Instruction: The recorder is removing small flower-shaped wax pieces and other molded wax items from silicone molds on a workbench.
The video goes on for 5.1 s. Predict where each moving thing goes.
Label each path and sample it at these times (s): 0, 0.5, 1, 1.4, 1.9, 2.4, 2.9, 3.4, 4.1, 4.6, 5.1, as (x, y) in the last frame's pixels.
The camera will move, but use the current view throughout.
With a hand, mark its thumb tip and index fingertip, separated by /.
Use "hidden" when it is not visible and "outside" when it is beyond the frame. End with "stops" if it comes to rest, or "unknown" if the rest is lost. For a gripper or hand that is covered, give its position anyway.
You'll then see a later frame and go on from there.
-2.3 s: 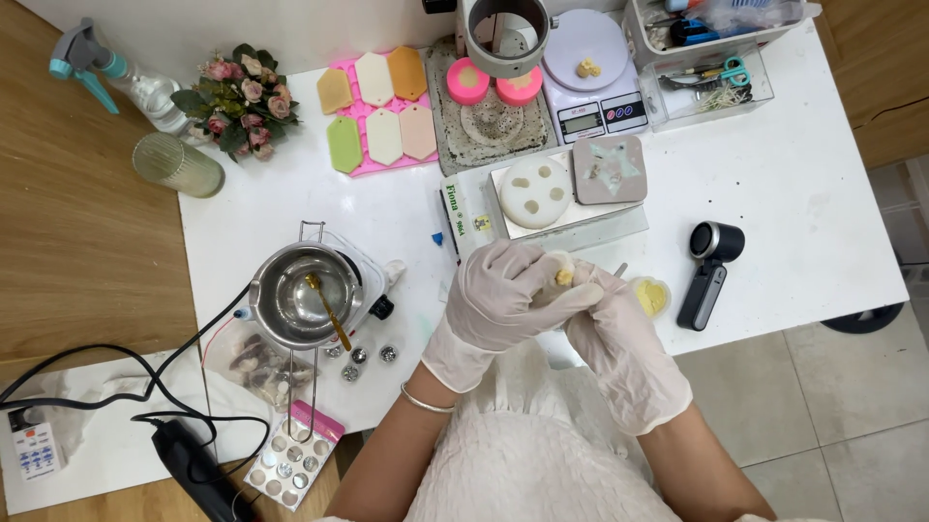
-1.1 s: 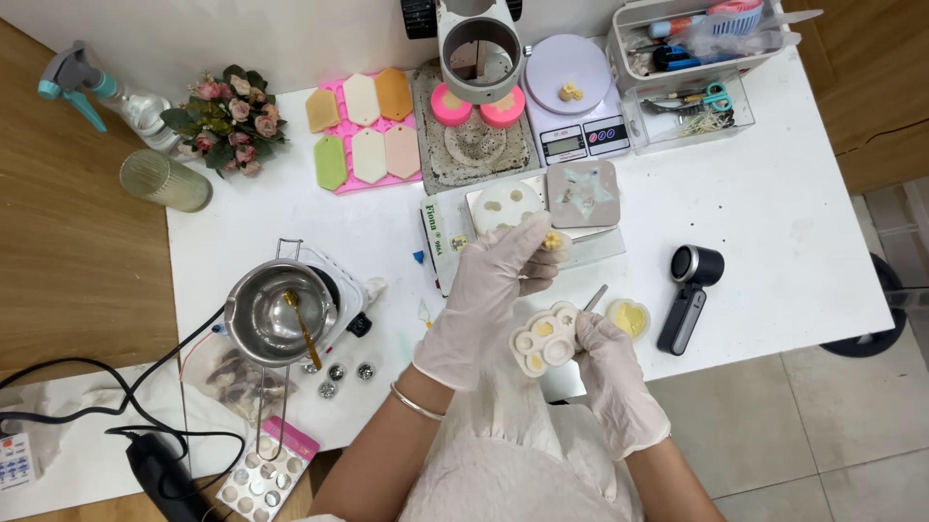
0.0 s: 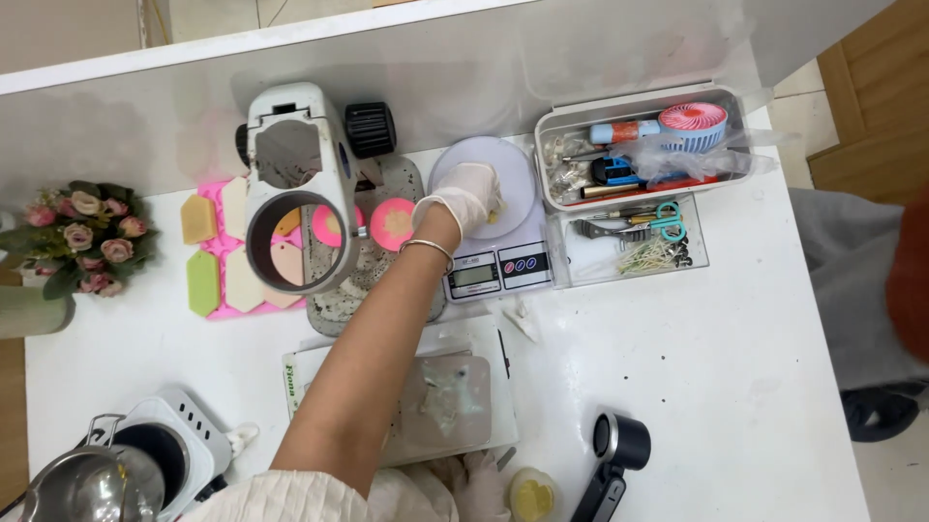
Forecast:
white multi-cavity silicone mold: (447, 477) (459, 471) (534, 506) outside outside outside outside outside outside (538, 403) (575, 382)
small yellow wax flower: (495, 229) (508, 188) stops
small yellow wax flower: hidden hidden (516, 496) outside outside outside outside outside (469, 371) (513, 227) (494, 200)
small yellow oval wax piece: hidden hidden outside hidden hidden hidden hidden hidden hidden (513, 389) (551, 370)
left hand: (501, 205)/(492, 200) (501, 196)/(494, 193) (468, 434)/(472, 391) outside outside outside outside outside (459, 503)/(477, 486) (504, 211)/(502, 229) (506, 189)/(488, 190)
right hand: (457, 464)/(462, 450) (460, 461)/(461, 450) (571, 497)/(567, 476) outside outside outside outside outside (517, 508)/(512, 477) (586, 409)/(582, 401) (620, 387)/(616, 377)

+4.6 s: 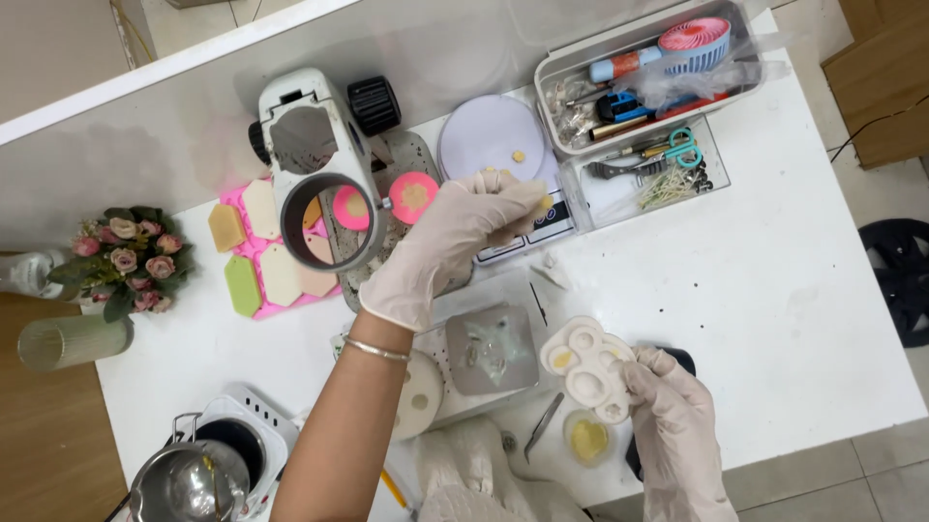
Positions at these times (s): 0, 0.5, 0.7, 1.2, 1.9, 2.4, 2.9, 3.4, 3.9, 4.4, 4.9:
white multi-cavity silicone mold: (588, 368) (627, 323) (631, 322) (645, 336) outside outside outside outside outside (510, 430) (503, 434)
small yellow wax flower: (546, 203) (516, 174) (509, 168) stops
small yellow oval wax piece: (562, 358) (596, 330) (600, 329) (613, 324) outside outside outside outside hidden hidden hidden
left hand: (535, 188)/(535, 206) (525, 160)/(507, 164) (513, 164)/(495, 163) (551, 122)/(528, 137) outside outside outside outside (495, 424)/(501, 415) (497, 147)/(484, 147) (489, 163)/(475, 161)
right hand: (636, 369)/(631, 361) (666, 343)/(661, 333) (669, 339)/(661, 329) (692, 345)/(681, 337) outside/(603, 495) outside outside outside (606, 450)/(594, 448) (522, 414)/(519, 401) (541, 409)/(532, 394)

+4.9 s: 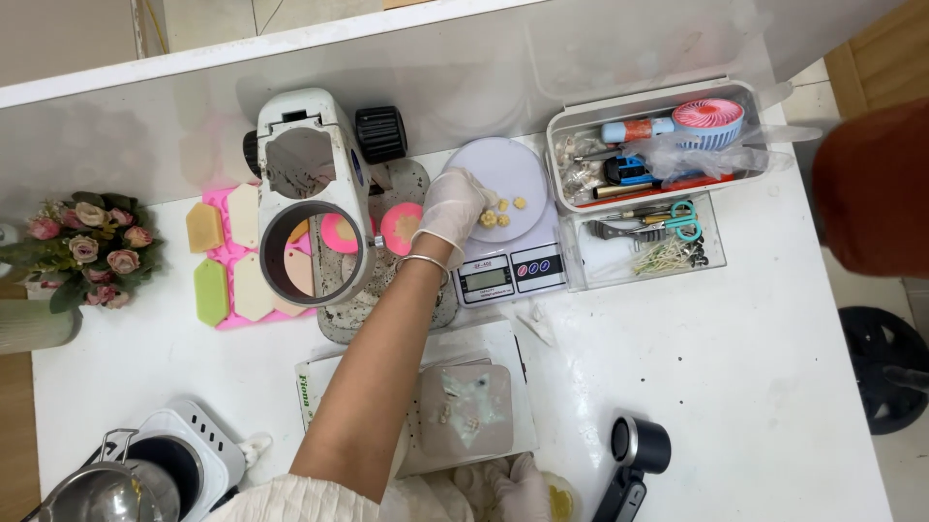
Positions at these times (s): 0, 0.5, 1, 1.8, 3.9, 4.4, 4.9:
white multi-cavity silicone mold: (479, 483) (485, 474) (489, 472) (507, 459) (413, 517) stops
small yellow oval wax piece: hidden hidden (496, 196) (498, 170) stops
left hand: (494, 199)/(479, 194) (494, 200)/(486, 193) (493, 200)/(494, 196) (482, 224)/(492, 183) outside outside outside
right hand: (518, 455)/(511, 437) (498, 463)/(499, 438) (501, 463)/(501, 444) (519, 457)/(519, 440) unknown

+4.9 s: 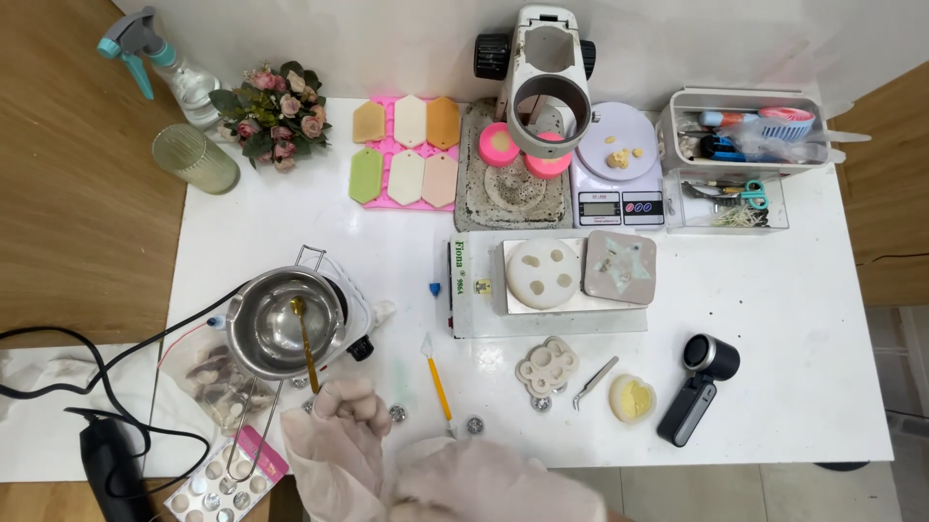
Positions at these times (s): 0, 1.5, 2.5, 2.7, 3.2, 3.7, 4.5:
round pink silicone mold: (499, 144) (659, 271) (468, 424) (478, 428) (477, 456) (469, 444) (476, 474)
large cream wax flower: (499, 141) (661, 268) (469, 429) (478, 433) (477, 466) (466, 448) (476, 488)
left hand: (290, 420)/(358, 373) (494, 406)/(502, 345) (372, 472)/(412, 448) (384, 447)/(422, 422) (361, 477)/(426, 455) (399, 468)/(422, 427) (380, 501)/(426, 475)

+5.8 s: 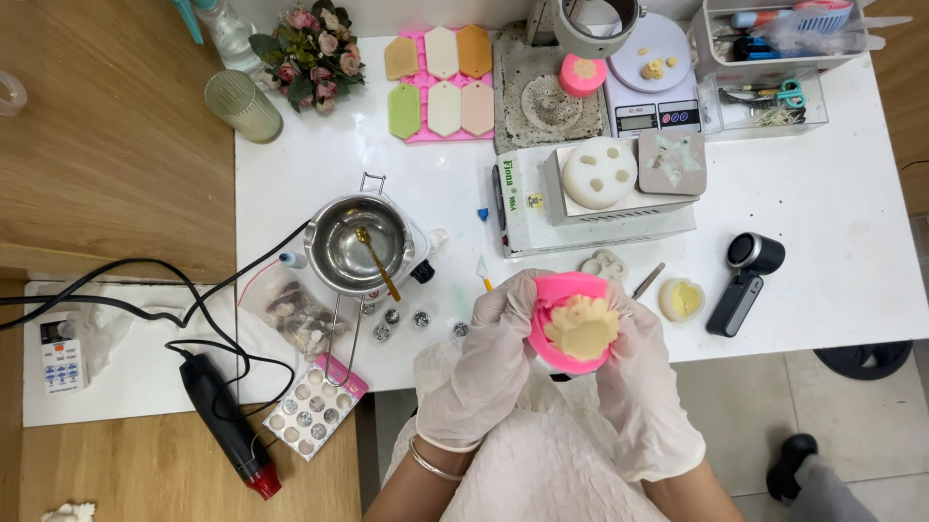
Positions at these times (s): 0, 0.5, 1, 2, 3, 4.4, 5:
round pink silicone mold: (575, 323) (570, 314) (581, 312) (587, 320) (587, 322) (650, 300) (560, 306)
large cream wax flower: (582, 328) (569, 310) (578, 302) (598, 318) (588, 322) (519, 276) (518, 222)
left hand: (524, 287)/(562, 291) (525, 287)/(555, 289) (534, 306)/(543, 289) (590, 370)/(566, 284) (588, 359)/(566, 288) (545, 317)/(515, 217) (453, 203)/(522, 184)
right hand: (609, 295)/(579, 288) (604, 303)/(582, 291) (614, 295)/(592, 282) (615, 316)/(592, 282) (624, 301)/(597, 290) (705, 281)/(692, 284) (577, 299)/(581, 303)

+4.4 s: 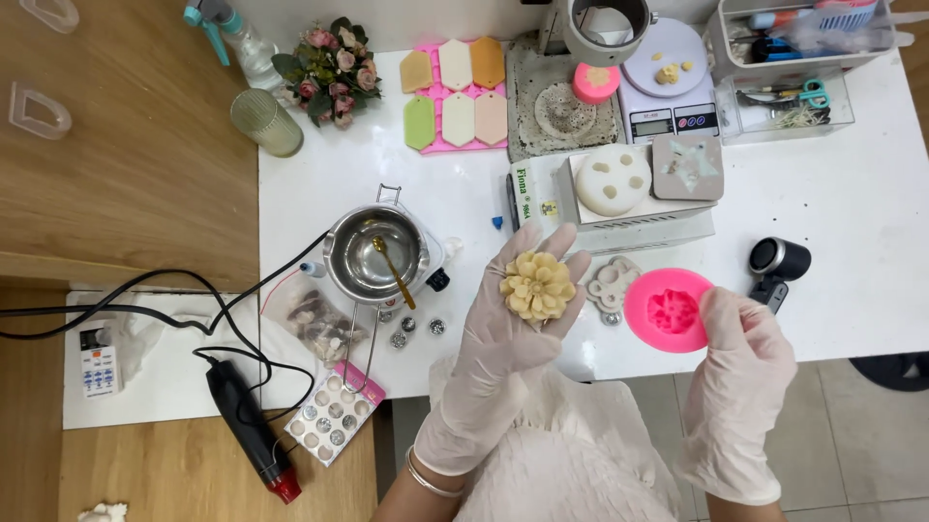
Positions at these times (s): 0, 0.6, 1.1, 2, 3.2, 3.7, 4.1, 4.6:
round pink silicone mold: (671, 310) (579, 316) (592, 279) (702, 254) (716, 202) (732, 180) (732, 180) hidden
large cream wax flower: (537, 286) (537, 232) (543, 114) (568, 87) stops
round pink silicone mold with wax filling: (597, 80) (597, 80) (597, 80) (597, 80) (597, 80) (591, 69) (601, 75) (720, 114)
left hand: (563, 326)/(534, 228) (473, 214)/(540, 196) (529, 102)/(538, 100) (547, 75)/(541, 73) (516, 235)/(522, 228) (488, 285)/(490, 278) (517, 271)/(518, 265) (721, 95)/(704, 75)
right hand: (727, 292)/(714, 295) (597, 309)/(601, 313) (609, 271)/(612, 276) (727, 248)/(718, 260) (728, 192)/(736, 222) (604, 51)/(605, 42) (611, 55)/(620, 36) (796, 56)/(775, 56)

